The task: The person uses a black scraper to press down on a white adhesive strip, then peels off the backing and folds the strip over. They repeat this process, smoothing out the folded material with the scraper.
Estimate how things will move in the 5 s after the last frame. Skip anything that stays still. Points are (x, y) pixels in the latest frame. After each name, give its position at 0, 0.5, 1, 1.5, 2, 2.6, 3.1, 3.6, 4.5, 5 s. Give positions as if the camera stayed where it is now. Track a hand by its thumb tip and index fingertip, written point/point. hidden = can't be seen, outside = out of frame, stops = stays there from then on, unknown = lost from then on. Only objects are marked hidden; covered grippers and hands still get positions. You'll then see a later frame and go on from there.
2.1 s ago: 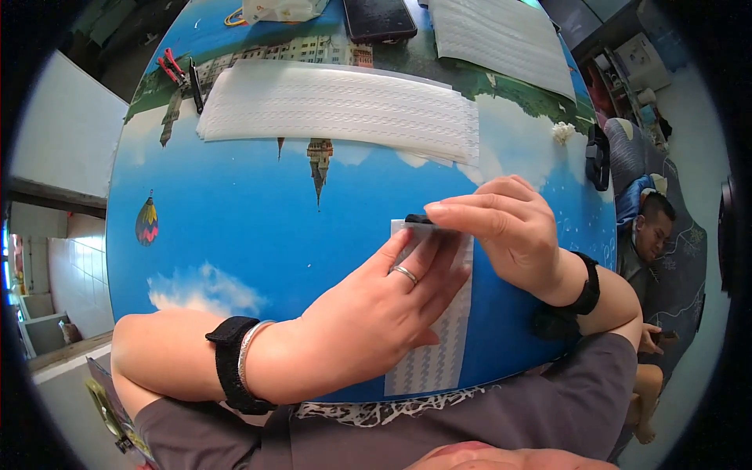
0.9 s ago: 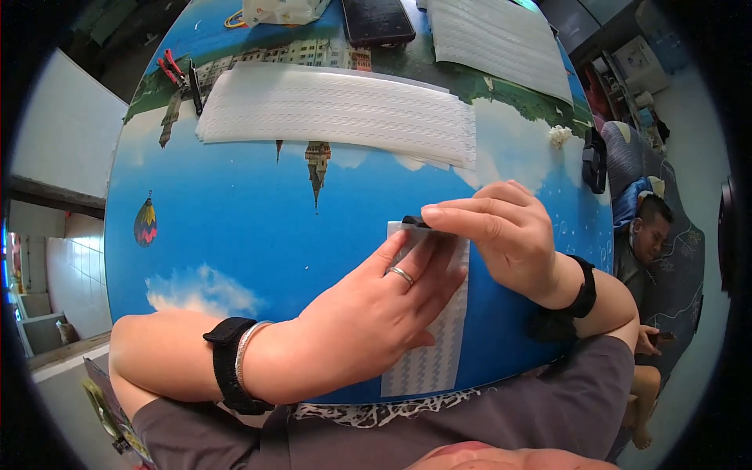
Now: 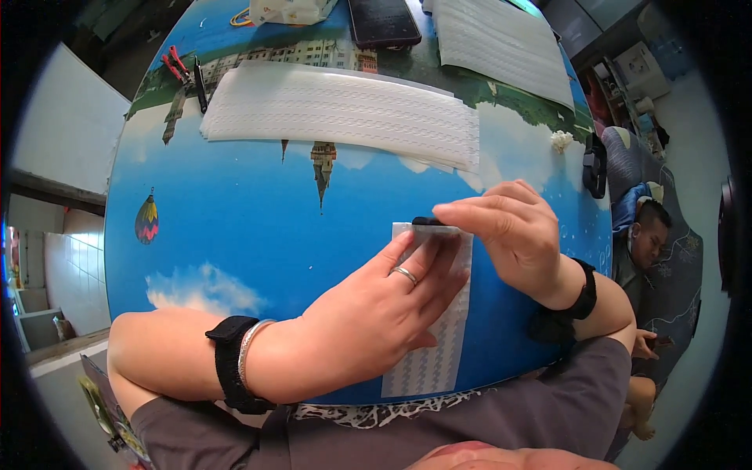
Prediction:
black square scraper: (429, 222) (424, 227) (420, 224) (440, 220) (438, 217) (446, 214) (443, 225) (457, 211) (459, 219) (464, 217)
right hand: (465, 227)/(441, 214) (460, 238)/(434, 226) (459, 227)/(433, 213) (472, 223)/(449, 212) (470, 222)/(445, 209) (483, 220)/(456, 206) (482, 222)/(454, 210) (492, 213)/(462, 199) stops

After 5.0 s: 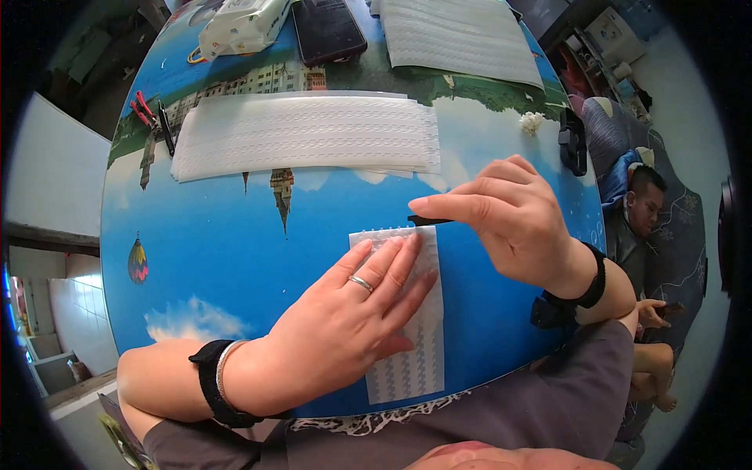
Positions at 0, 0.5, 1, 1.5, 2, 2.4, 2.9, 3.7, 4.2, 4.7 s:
black square scraper: (429, 221) (458, 164) (506, 312) (491, 333) (495, 332) (496, 332) (492, 327) (384, 229) (397, 213) (399, 213)
right hand: (457, 213)/(422, 206) (460, 170)/(446, 131) (501, 311)/(485, 298) (492, 343)/(482, 332) (494, 346)/(485, 336) (496, 344)/(486, 334) (493, 338)/(485, 329) (427, 224)/(398, 212) (426, 215)/(384, 194) (429, 221)/(399, 208)

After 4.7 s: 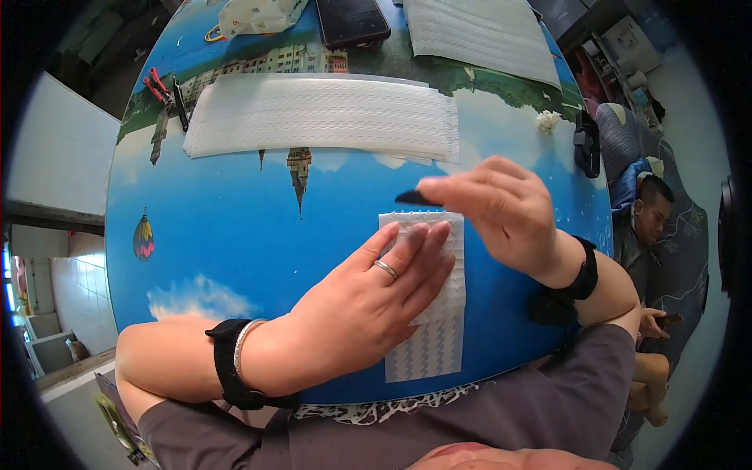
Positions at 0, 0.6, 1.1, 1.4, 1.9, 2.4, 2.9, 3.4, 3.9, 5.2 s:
black square scraper: (417, 199) (394, 208) (418, 201) (412, 207) (402, 208) (429, 194) (407, 218) (440, 187) (426, 207) (399, 224)
right hand: (446, 209)/(418, 194) (436, 210)/(392, 206) (449, 201)/(418, 179) (440, 214)/(402, 197) (444, 211)/(412, 199) (451, 191)/(433, 164) (444, 213)/(413, 204) (451, 195)/(422, 175) (451, 202)/(420, 186) (440, 214)/(406, 204)

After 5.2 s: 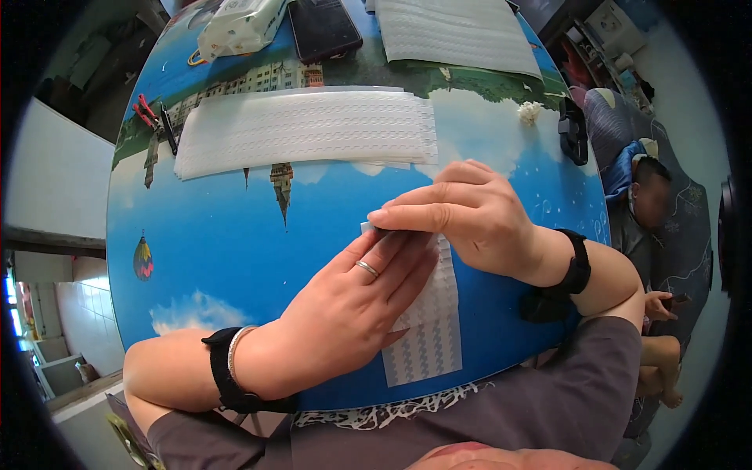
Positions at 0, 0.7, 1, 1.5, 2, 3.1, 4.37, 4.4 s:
black square scraper: (381, 230) (511, 318) (494, 327) (491, 325) (460, 164) (396, 225) (378, 222) (378, 223)
left hand: (390, 335)/(431, 255) (386, 302)/(423, 239) (390, 300)/(422, 246) (387, 314)/(424, 256) (385, 322)/(431, 252) (387, 322)/(430, 256) unknown
right hand: (421, 217)/(384, 210) (516, 311)/(504, 314) (498, 333)/(483, 333) (497, 331)/(484, 332) (488, 175)/(473, 157) (416, 231)/(380, 212) (419, 223)/(382, 211) (419, 223)/(383, 213)

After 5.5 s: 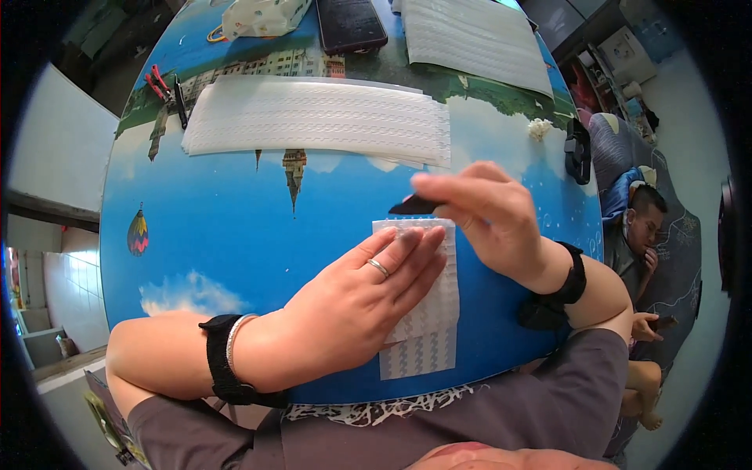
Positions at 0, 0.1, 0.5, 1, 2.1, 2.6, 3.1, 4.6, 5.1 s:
black square scraper: (418, 206) (408, 215) (416, 209) (421, 212) (415, 207) (486, 166) (490, 316) (411, 211) (400, 223)
left hand: (391, 325)/(436, 257) (391, 323)/(436, 257) (385, 315)/(432, 257) (381, 312)/(430, 255) (391, 308)/(439, 251) (390, 296)/(436, 241) (393, 310)/(437, 255) (394, 313)/(439, 258) (401, 317)/(439, 261)
right hand: (438, 204)/(416, 174) (435, 217)/(402, 197) (437, 211)/(406, 186) (447, 210)/(419, 179) (433, 213)/(402, 184) (496, 172)/(473, 139) (494, 337)/(479, 331) (434, 219)/(401, 193) (427, 228)/(389, 205)

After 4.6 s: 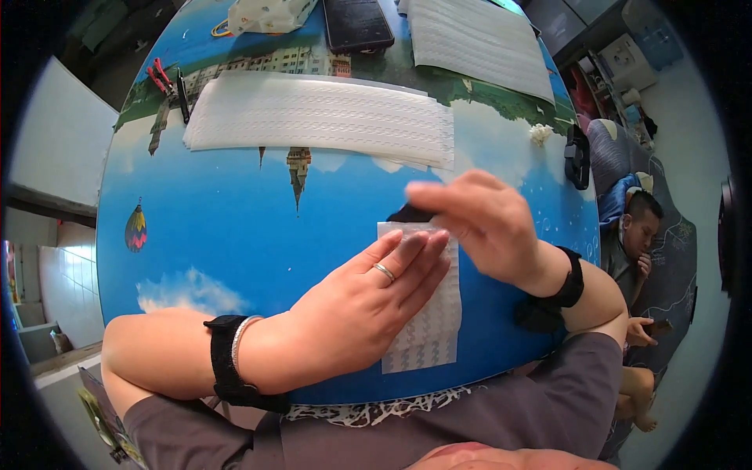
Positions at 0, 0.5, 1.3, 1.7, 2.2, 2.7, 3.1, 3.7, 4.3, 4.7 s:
black square scraper: (414, 213) (403, 224) (392, 218) (424, 205) (421, 212) (442, 190) (462, 160) (489, 327) (490, 322) (452, 199)
right hand: (436, 221)/(405, 194) (428, 230)/(393, 206) (434, 221)/(395, 196) (432, 209)/(406, 174) (443, 204)/(423, 171) (443, 199)/(426, 159) (461, 164)/(462, 105) (491, 341)/(474, 338) (496, 338)/(483, 335) (450, 212)/(435, 190)

